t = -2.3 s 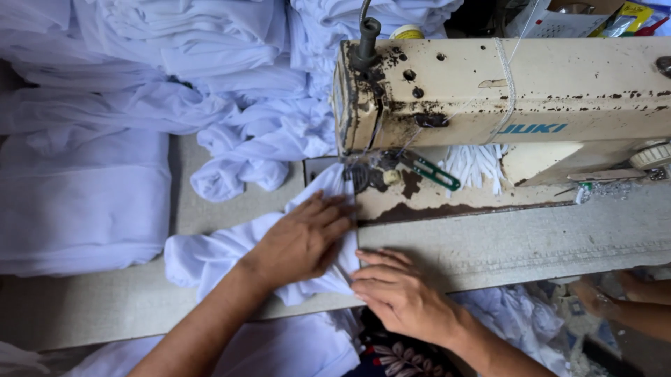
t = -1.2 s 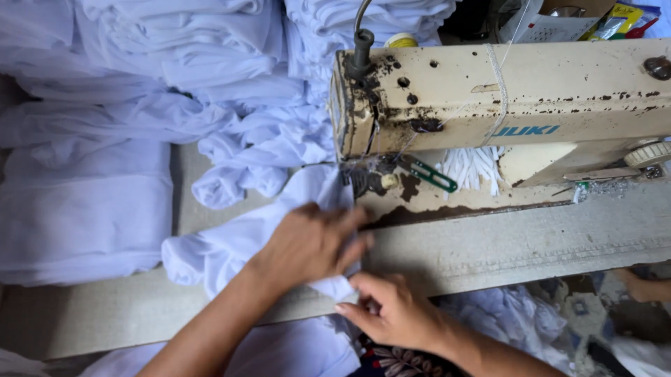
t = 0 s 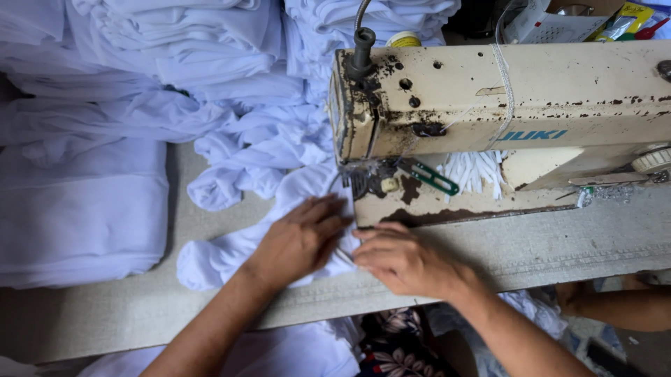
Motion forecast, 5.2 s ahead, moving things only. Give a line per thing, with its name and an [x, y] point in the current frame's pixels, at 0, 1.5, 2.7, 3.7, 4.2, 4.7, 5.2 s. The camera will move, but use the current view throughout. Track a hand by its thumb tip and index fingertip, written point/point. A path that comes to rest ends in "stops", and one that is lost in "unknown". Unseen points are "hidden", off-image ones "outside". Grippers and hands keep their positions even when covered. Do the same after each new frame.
white fabric garment: [267, 225] [275, 241] [269, 239] [265, 242] [262, 208] stops
white fabric garment: [283, 351] [283, 351] [283, 351] [283, 351] [283, 351] [283, 351] outside
left hand: [342, 237]/[351, 218] [359, 276]/[334, 277] [355, 256]/[345, 251] [354, 256]/[350, 239] [331, 209]/[336, 197] [300, 359]/[303, 348] [326, 365]/[311, 343]
right hand: [362, 268]/[352, 266] [365, 307]/[362, 303] [365, 306]/[357, 297] [356, 299]/[346, 291] [349, 240]/[335, 234] outside/[350, 356] outside/[330, 344]

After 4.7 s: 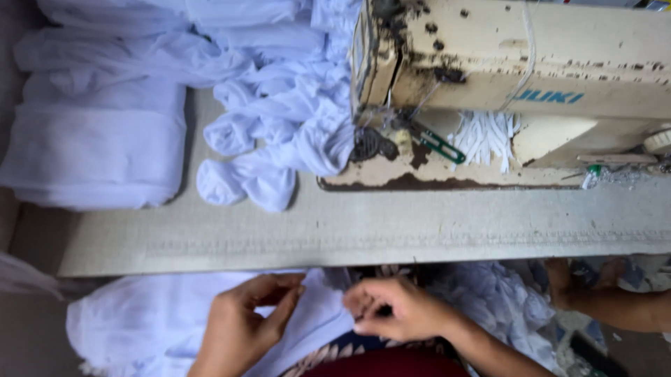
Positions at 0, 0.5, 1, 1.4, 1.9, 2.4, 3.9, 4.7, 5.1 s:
white fabric garment: [199, 309] [218, 323] [245, 354] [271, 354] [267, 337] [333, 319] [365, 221] [364, 211] [364, 211]
white elastic strip: hidden hidden hidden hidden hidden hidden hidden [379, 243] [304, 260]
left hand: [300, 289]/[303, 281] [322, 307]/[309, 288] [206, 348]/[218, 348] outside [186, 355]/[205, 320] [352, 371]/[391, 323] [343, 126]/[342, 120] [347, 263]/[369, 243] [204, 285]/[192, 282]
right hand: [356, 323]/[345, 298] [325, 331]/[326, 290] [335, 353]/[327, 337] outside/[317, 363] [404, 323]/[388, 302] [366, 366]/[352, 349] [402, 137]/[415, 133] [398, 239]/[389, 234] [436, 242]/[431, 232]

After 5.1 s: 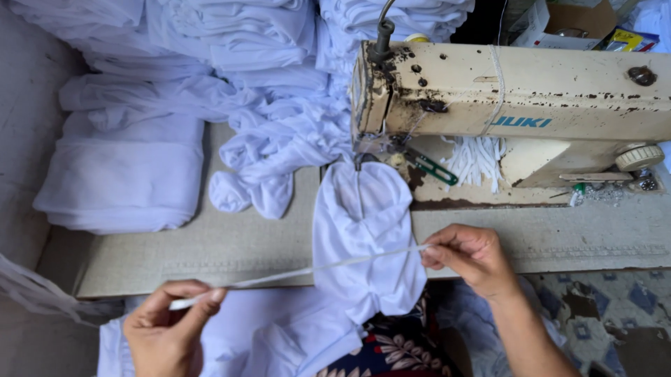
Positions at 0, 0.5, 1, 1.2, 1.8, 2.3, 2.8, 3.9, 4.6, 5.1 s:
white fabric garment: [365, 236] [365, 236] [365, 236] [365, 236] [369, 250] [370, 251] [367, 254] [368, 253] [367, 252] [343, 254]
white elastic strip: [309, 270] [351, 278] [351, 295] [350, 291] [360, 218] [359, 218] [360, 202] hidden hidden hidden
left hand: [217, 294]/[206, 291] [290, 255]/[296, 243] [352, 258]/[360, 234] [350, 245]/[360, 227] [355, 174]/[355, 174] [355, 183]/[353, 173] [341, 176]/[351, 173] [384, 188]/[369, 155] [387, 189]/[371, 158] [367, 189]/[370, 173]
right hand: [431, 254]/[426, 244] [421, 237]/[416, 230] [355, 259]/[358, 253] [353, 244]/[354, 240] [363, 177]/[363, 175] [366, 184]/[364, 175] [382, 174]/[364, 172] outside/[656, 250] [594, 192]/[579, 177] [429, 173]/[432, 156]

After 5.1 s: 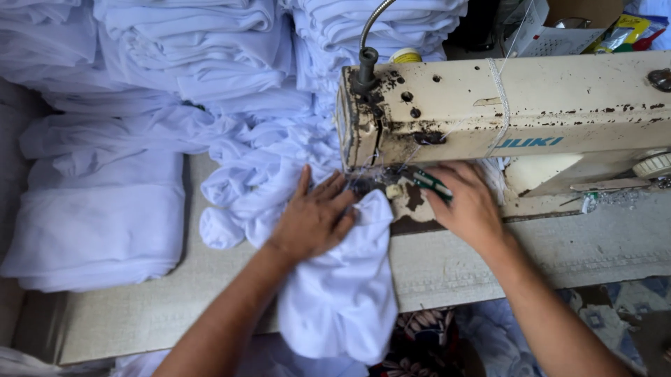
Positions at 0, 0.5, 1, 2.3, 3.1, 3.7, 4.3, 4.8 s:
white fabric garment: [341, 278] [320, 269] [309, 266] [293, 249] [269, 217] [269, 194] [293, 239] [285, 212]
green thread snips: [430, 184] [400, 192] [405, 179] [438, 177] stops
left hand: [358, 213]/[360, 194] [349, 208]/[359, 198] [332, 212]/[352, 186] [368, 327]/[374, 298] [336, 232]/[350, 219] [311, 240]/[312, 221] [365, 316]/[372, 293] [350, 256]/[342, 246]
right hand: [425, 189]/[425, 170] [396, 196]/[404, 184] [398, 189]/[406, 174] [379, 285]/[378, 249] [362, 270]/[353, 267] [340, 249]/[336, 220] [378, 286]/[376, 257] [361, 293]/[354, 292]

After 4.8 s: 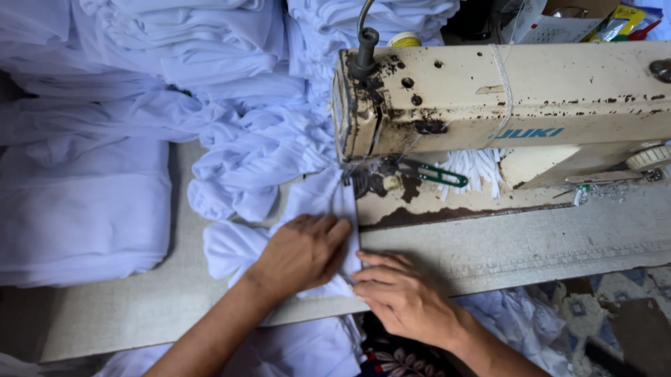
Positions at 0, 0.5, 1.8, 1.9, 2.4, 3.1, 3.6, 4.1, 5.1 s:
white fabric garment: [283, 209] [265, 203] [295, 240] [294, 241] [282, 211] [291, 234] [292, 216] [267, 186] [257, 185]
left hand: [351, 255]/[343, 245] [336, 214]/[343, 206] [367, 335]/[381, 296] [372, 336]/[377, 307] [353, 250]/[360, 228] [363, 336]/[350, 324] [350, 252]/[361, 232] [316, 221]/[321, 214] [333, 200]/[343, 193]
right hand: [361, 293]/[354, 292] [354, 232]/[348, 233] [375, 289]/[371, 252] [376, 294]/[365, 276] [364, 286]/[357, 281] [368, 306]/[357, 291] [369, 304]/[363, 293] [353, 228]/[348, 227] [357, 233]/[345, 233]

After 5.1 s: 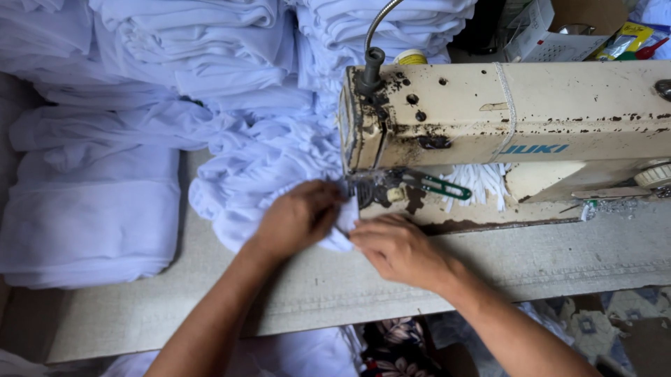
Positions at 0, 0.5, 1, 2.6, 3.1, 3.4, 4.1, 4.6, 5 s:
white fabric garment: [262, 194] [272, 205] stops
white fabric garment: [283, 354] [283, 354] outside outside outside outside outside [385, 304] [374, 283]
left hand: [336, 210]/[345, 203] [299, 303]/[310, 294] [329, 368]/[318, 337] outside outside outside outside [356, 247]/[359, 239] [342, 198]/[342, 187]
right hand: [359, 243]/[347, 243] [366, 375]/[359, 365] outside/[340, 338] outside/[243, 374] outside outside outside [391, 240]/[400, 246] [368, 193]/[386, 198]

